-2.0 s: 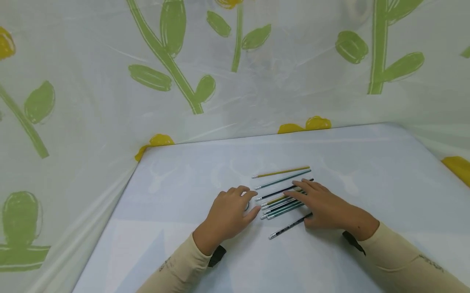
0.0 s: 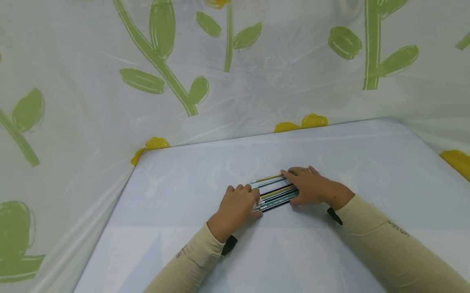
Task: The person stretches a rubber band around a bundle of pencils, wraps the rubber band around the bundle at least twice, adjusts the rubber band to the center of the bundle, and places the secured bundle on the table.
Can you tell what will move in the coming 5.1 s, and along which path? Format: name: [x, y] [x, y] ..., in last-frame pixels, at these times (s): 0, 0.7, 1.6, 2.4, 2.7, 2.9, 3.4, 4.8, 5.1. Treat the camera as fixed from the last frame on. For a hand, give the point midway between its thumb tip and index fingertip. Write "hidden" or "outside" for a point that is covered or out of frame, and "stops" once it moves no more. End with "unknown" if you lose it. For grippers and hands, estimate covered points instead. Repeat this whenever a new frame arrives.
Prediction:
bundle of pencils: [279, 194] [279, 196] [279, 200] [281, 202] [281, 203] [281, 203] [282, 204] [284, 208] [284, 208]
right hand: [285, 188] [287, 195] [288, 200] [291, 202] [291, 202] [292, 202] [293, 204] [293, 209] [294, 209]

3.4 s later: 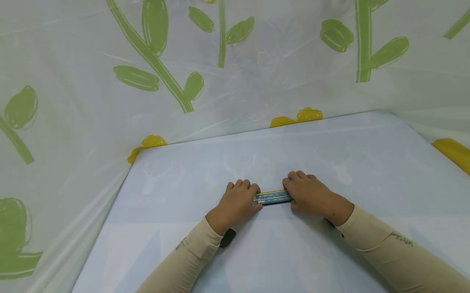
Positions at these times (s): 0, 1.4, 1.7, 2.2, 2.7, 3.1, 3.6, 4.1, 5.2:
bundle of pencils: [278, 197] [280, 201] [280, 201] [282, 202] [283, 198] [287, 191] [287, 185] [285, 188] [284, 192]
left hand: [258, 202] [258, 203] [258, 204] [256, 205] [256, 202] [266, 194] [253, 164] [238, 159] [249, 164]
right hand: [289, 196] [290, 201] [290, 202] [290, 202] [289, 199] [288, 188] [288, 185] [285, 187] [282, 192]

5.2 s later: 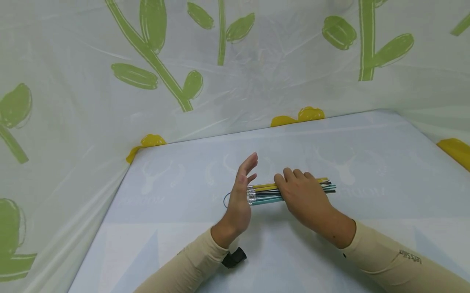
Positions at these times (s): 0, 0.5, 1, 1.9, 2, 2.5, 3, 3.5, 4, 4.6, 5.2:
left hand: [249, 164] [254, 170] [253, 174] [258, 178] [258, 177] [254, 175] [258, 175] stops
right hand: [283, 193] [282, 194] [283, 195] [284, 196] [284, 196] [285, 190] [285, 188] [285, 189] [284, 188] [289, 185] [291, 187]

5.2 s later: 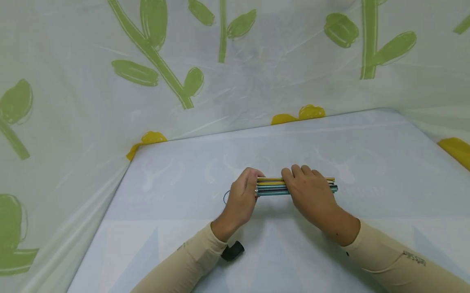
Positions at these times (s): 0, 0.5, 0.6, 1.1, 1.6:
left hand: [260, 175] [254, 171] [254, 171] [256, 171] [239, 157]

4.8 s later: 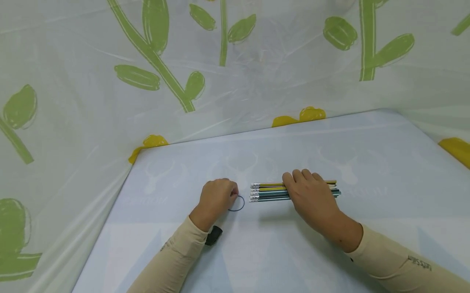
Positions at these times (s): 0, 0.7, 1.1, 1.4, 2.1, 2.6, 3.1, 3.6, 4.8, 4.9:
bundle of pencils: [291, 191] [290, 192] [290, 192] [291, 191] [297, 182] [299, 180] [298, 182] [301, 176] stops
blue rubber band: [236, 203] [243, 194] [252, 184] [252, 184] [262, 178] [267, 181] [266, 181] [268, 176] stops
left hand: [234, 196] [240, 189] [242, 181] [244, 180] [254, 189] [262, 191] [263, 193] [265, 192] [270, 196] [269, 195]
right hand: [292, 191] [292, 191] [291, 193] [293, 191] [298, 184] [299, 182] [298, 184] [300, 177] [299, 173] [298, 173]

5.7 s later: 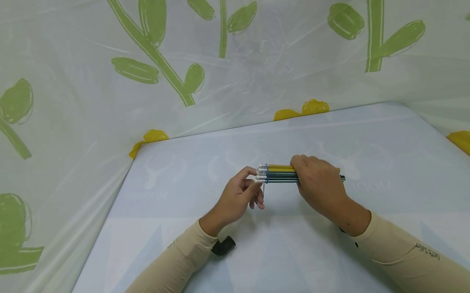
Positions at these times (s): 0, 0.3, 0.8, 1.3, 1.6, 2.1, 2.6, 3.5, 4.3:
bundle of pencils: [298, 174] [295, 177] [292, 182] [292, 183] [292, 185] [293, 188] [296, 187] [302, 175] [298, 178]
blue rubber band: [265, 179] [262, 182] [259, 187] [260, 187] [258, 190] [257, 193] [259, 189] [265, 175] [264, 177]
left hand: [262, 181] [259, 178] [256, 180] [253, 181] [253, 182] [253, 185] [257, 181] [262, 178] [263, 179]
right hand: [295, 172] [294, 174] [290, 179] [292, 179] [288, 184] [290, 187] [295, 186] [302, 176] [299, 178]

